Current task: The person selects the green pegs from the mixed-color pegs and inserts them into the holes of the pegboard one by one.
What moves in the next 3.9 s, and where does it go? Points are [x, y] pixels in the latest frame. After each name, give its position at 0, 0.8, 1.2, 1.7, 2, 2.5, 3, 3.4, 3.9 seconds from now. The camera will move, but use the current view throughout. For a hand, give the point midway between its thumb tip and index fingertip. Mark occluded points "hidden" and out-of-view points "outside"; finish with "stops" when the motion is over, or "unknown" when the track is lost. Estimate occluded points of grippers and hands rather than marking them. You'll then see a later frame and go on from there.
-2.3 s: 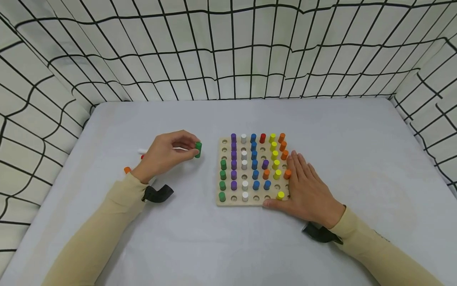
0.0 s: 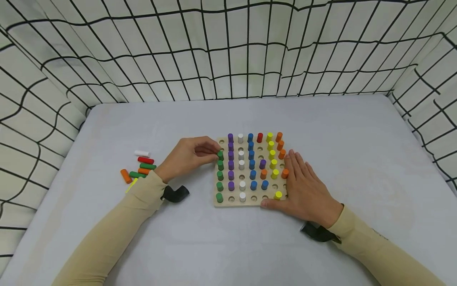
left hand: [210, 155] [187, 153] [173, 150] [152, 150] [146, 154] [143, 162] [142, 165] stops

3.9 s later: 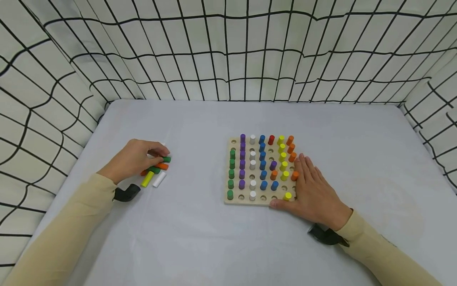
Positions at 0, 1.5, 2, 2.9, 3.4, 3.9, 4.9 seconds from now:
green wooden peg: [165, 159] [174, 149] [184, 145] [199, 140] [210, 137] [220, 137] [231, 142]
left hand: [158, 159] [167, 150] [177, 145] [192, 138] [202, 136] [212, 135] [222, 141]

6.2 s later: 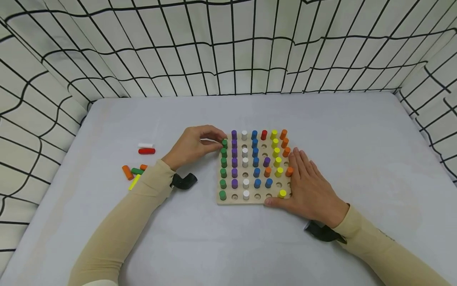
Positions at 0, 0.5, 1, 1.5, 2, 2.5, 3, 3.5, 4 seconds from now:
left hand: [215, 143] [210, 143] [196, 141] [177, 141] [163, 145] [149, 151] [139, 161] [135, 169] [130, 170]

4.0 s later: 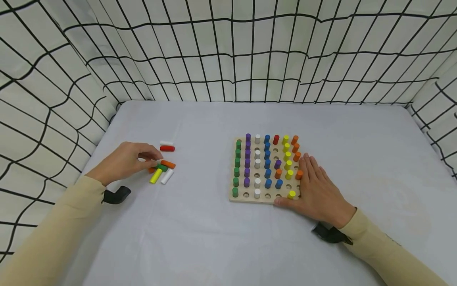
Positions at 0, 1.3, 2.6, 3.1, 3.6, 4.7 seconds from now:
green wooden peg: [161, 167] [165, 164] [177, 156] [191, 152] [205, 146] [229, 134]
left hand: [152, 164] [157, 166] [171, 158] [183, 154] [196, 148] [221, 135]

